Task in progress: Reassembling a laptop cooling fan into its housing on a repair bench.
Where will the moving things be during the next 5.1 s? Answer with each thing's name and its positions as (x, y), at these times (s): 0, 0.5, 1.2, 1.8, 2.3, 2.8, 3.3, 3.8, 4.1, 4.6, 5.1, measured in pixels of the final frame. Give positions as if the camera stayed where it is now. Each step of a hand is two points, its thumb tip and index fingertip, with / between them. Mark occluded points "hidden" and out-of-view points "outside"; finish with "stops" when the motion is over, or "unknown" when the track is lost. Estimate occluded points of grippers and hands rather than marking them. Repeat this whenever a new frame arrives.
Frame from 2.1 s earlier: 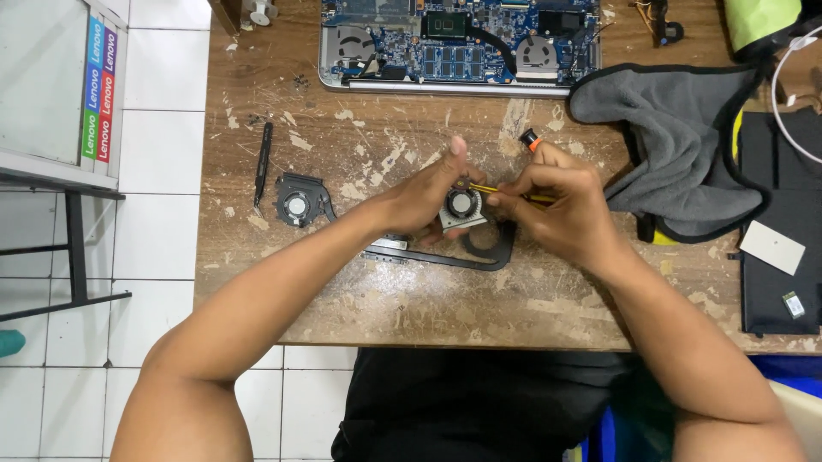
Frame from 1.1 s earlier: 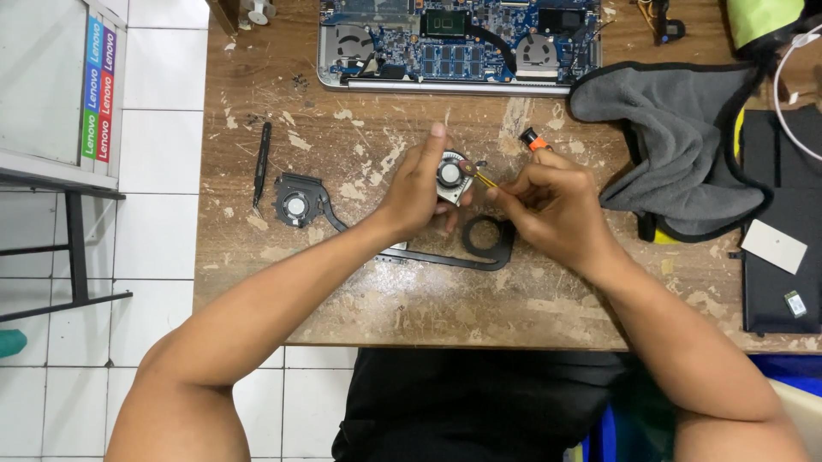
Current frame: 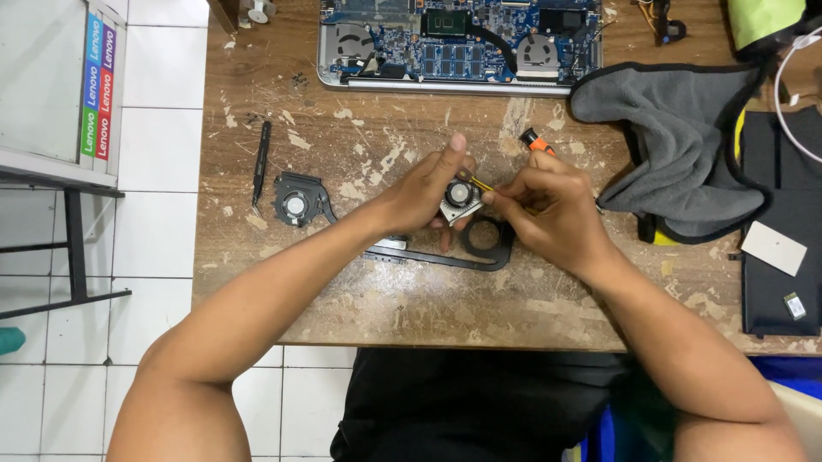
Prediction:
small silver cooling fan: (460, 196) (445, 170) (437, 168) (430, 184) (444, 183) (444, 179) (449, 178) (451, 187) (449, 184) (451, 178) (451, 163)
small yellow-handled brush: (489, 190) (494, 190) (504, 189) (492, 202) (503, 188) (493, 204) (503, 189) (500, 193) (506, 188) (497, 202) (541, 171)
left hand: (458, 138)/(479, 206) (424, 126)/(455, 176) (425, 129)/(461, 177) (438, 140)/(469, 192) (438, 137)/(466, 187) (435, 136)/(463, 185) (438, 136)/(464, 190) (444, 143)/(467, 198) (439, 137)/(464, 191) (428, 132)/(458, 185) (463, 153)/(447, 171)
right hand: (484, 196)/(497, 201) (486, 196)/(501, 204) (500, 189)/(510, 190) (480, 199)/(491, 205) (496, 184)/(508, 192) (487, 200)/(498, 207) (493, 187)/(503, 195) (493, 189)/(503, 199) (497, 185)/(509, 194) (489, 196)/(500, 204) (514, 181)/(537, 177)

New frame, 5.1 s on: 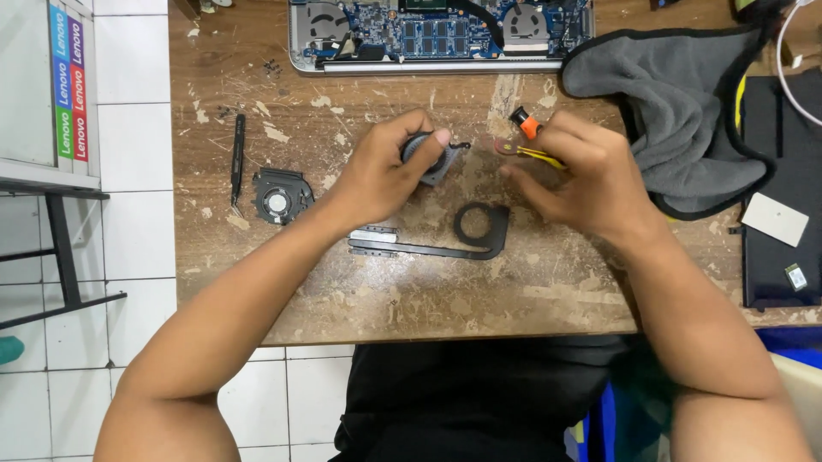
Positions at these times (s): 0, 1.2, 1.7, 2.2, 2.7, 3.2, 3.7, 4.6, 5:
small silver cooling fan: (432, 157) (384, 146) (384, 146) hidden hidden hidden hidden hidden hidden
small yellow-handled brush: (532, 154) (519, 169) (515, 147) (497, 165) (505, 161) (497, 175) (498, 167) (503, 184) (505, 184)
black heatsink with heat pipe and fan housing: (379, 244) (367, 232) (340, 223) (336, 226) (340, 227) stops
left hand: (449, 140)/(434, 160) (459, 205)/(464, 189) (434, 183)/(443, 170) (419, 166)/(454, 142) (422, 171)/(460, 153) (433, 176)/(462, 157) (434, 177)/(465, 159) (429, 174)/(466, 156) (429, 173)/(467, 157)
right hand: (504, 166)/(528, 161) (491, 188)/(495, 177) (513, 149)/(495, 149) (499, 171)/(490, 164) (506, 170)/(499, 162) (501, 184)/(497, 183) (500, 176)/(495, 176) (503, 191)/(501, 192) (507, 190)/(504, 194)

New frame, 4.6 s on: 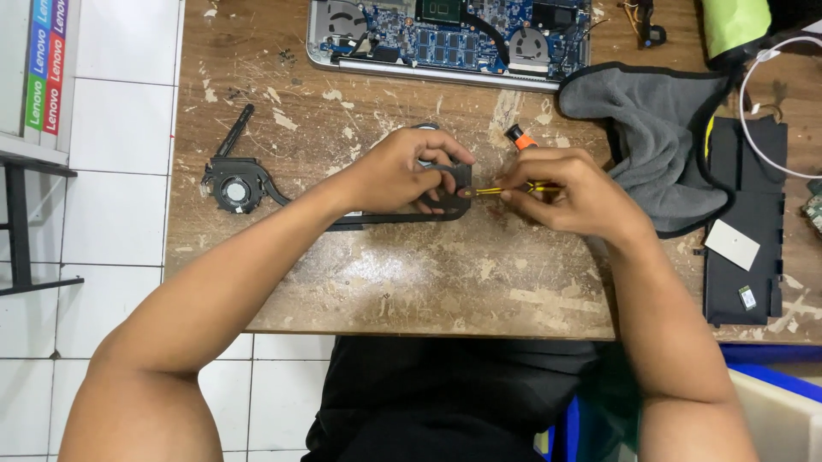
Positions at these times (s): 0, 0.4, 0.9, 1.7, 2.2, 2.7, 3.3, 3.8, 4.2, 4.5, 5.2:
small yellow-handled brush: (503, 190) (505, 190) (505, 194) (497, 202) (494, 185) (494, 181) (487, 174) (466, 196) (492, 199) (506, 173) (475, 194)
left hand: (435, 174)/(470, 161) (434, 173)/(470, 162) (431, 171)/(468, 159) (427, 167)/(464, 154) (446, 138)/(466, 153) (445, 117)/(473, 153) (438, 114)/(474, 150) (435, 108)/(473, 143) (434, 108)/(471, 147) stops
right hand: (503, 196)/(501, 197) (507, 196)/(504, 199) (507, 200)/(504, 203) (501, 212)/(498, 211) (499, 193)/(497, 195) (496, 188)/(493, 185) (490, 181)/(488, 178) (471, 203)/(469, 203) (497, 206)/(499, 206) (511, 182)/(514, 177) (477, 201)/(481, 196)

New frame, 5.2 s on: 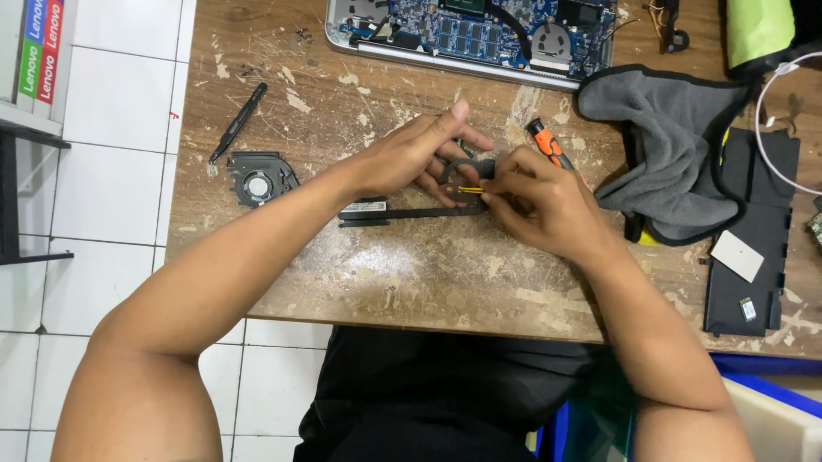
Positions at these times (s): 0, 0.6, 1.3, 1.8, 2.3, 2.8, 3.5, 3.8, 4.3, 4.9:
small yellow-handled brush: (487, 191) (510, 166) (517, 189) (522, 193) (527, 179) (534, 170) (525, 198) (527, 183) (519, 198) (497, 197)
right hand: (489, 198)/(493, 194) (515, 174)/(515, 171) (517, 194)/(518, 196) (520, 198)/(520, 198) (527, 187)/(527, 184) (530, 178)/(532, 174) (524, 206)/(526, 206) (522, 194)/(529, 194) (517, 208)/(522, 209) (498, 204)/(503, 205)

